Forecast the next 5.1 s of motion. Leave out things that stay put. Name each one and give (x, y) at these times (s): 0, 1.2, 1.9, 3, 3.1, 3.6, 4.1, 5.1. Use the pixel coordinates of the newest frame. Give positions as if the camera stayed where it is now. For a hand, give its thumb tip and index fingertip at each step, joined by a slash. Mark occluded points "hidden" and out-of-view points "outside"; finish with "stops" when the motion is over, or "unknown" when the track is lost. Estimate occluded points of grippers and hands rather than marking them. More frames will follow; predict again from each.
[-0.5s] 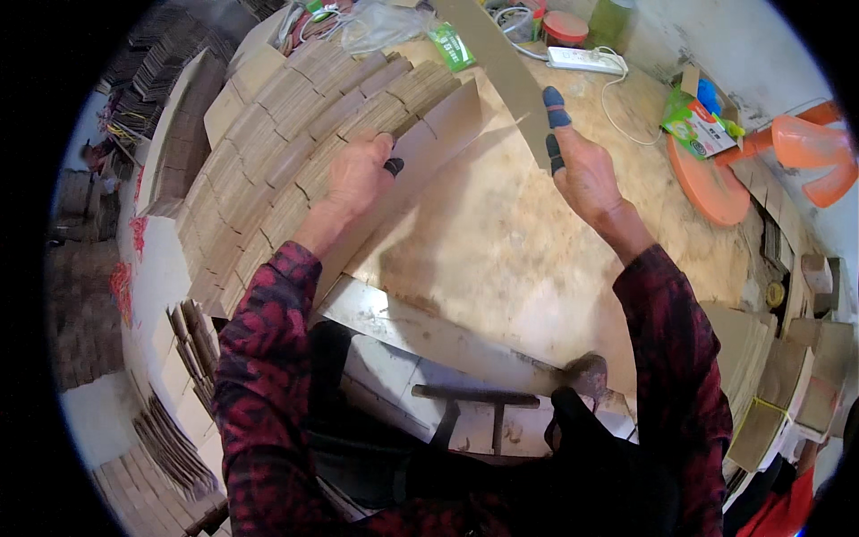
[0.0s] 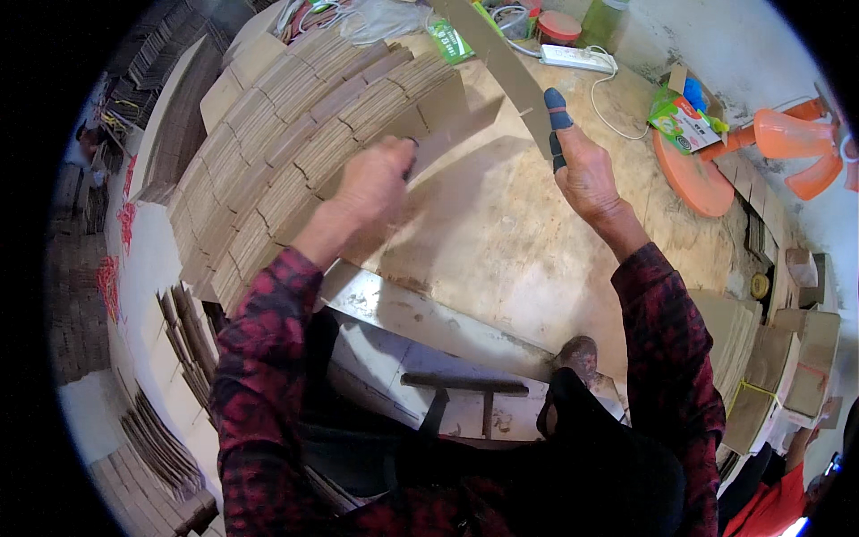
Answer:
short slotted cardboard strip: (499, 64) (541, 161) (535, 153) (557, 200) (539, 210) (562, 185) (573, 195) (637, 160)
long slotted cardboard strip: (407, 175) (488, 276) (455, 290) (482, 316) (469, 319) (500, 322) (542, 337) (565, 286)
long slotted cardboard strip: hidden (358, 198) (403, 187) (472, 262) (459, 268) (485, 271) (523, 298) (529, 239)
long slotted cardboard strip: hidden hidden hidden (338, 197) (361, 185) (429, 189) (457, 204) (488, 174)
left hand: (397, 167)/(402, 157) (547, 224)/(538, 208) (400, 173)/(401, 166) (432, 156)/(428, 131) (376, 145)/(372, 121) (416, 184)/(421, 176) (491, 175)/(501, 164) (421, 368)/(409, 328)
right hand: (562, 154)/(554, 98) (614, 230)/(608, 190) (576, 196)/(566, 150) (590, 244)/(571, 196) (575, 252)/(549, 199) (596, 236)/(595, 175) (622, 265)/(610, 203) (699, 206)/(696, 181)

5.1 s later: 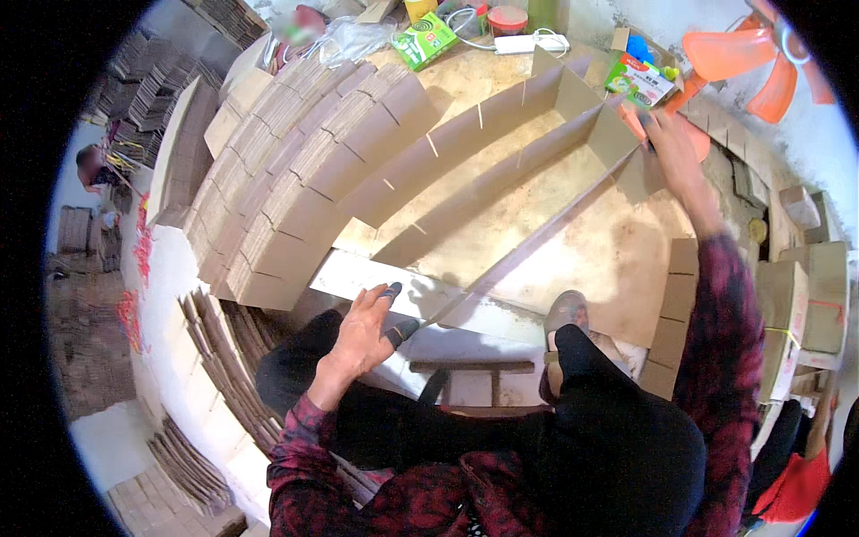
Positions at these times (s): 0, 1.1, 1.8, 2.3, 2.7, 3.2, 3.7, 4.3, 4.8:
short slotted cardboard strip: (600, 121) (601, 111) (601, 111) (601, 111) (601, 111) (601, 111) (601, 111) (605, 114) (556, 133)
long slotted cardboard strip: (537, 239) (457, 314) (454, 317) (496, 256) (496, 256) (496, 256) (496, 256) (536, 258) (498, 289)
long slotted cardboard strip: (483, 191) (428, 228) (428, 228) (428, 228) (428, 228) (428, 228) (428, 228) (486, 203) (459, 227)
long slotted cardboard strip: (447, 148) (382, 203) (382, 203) (382, 203) (382, 203) (446, 141) (442, 152) (440, 166) (407, 204)
short slotted cardboard strip: hidden (478, 217) (453, 224) (437, 205) (430, 214) (425, 214) (416, 227) (421, 230) (389, 275)
left hand: (407, 325)/(395, 291) (440, 299)/(444, 288) (450, 289)/(453, 281) (398, 257)/(395, 239) (398, 238)/(382, 213) (367, 211)/(368, 204) (373, 217)/(371, 205) (480, 268)/(484, 255) (450, 304)/(444, 297)
right hand: (656, 142)/(647, 120) (561, 238)/(564, 179) (507, 234)/(493, 184) (518, 250)/(497, 196) (514, 274)/(500, 253) (505, 265)/(486, 224) (488, 274)/(478, 260) (701, 371)/(715, 357) (708, 262)/(703, 260)

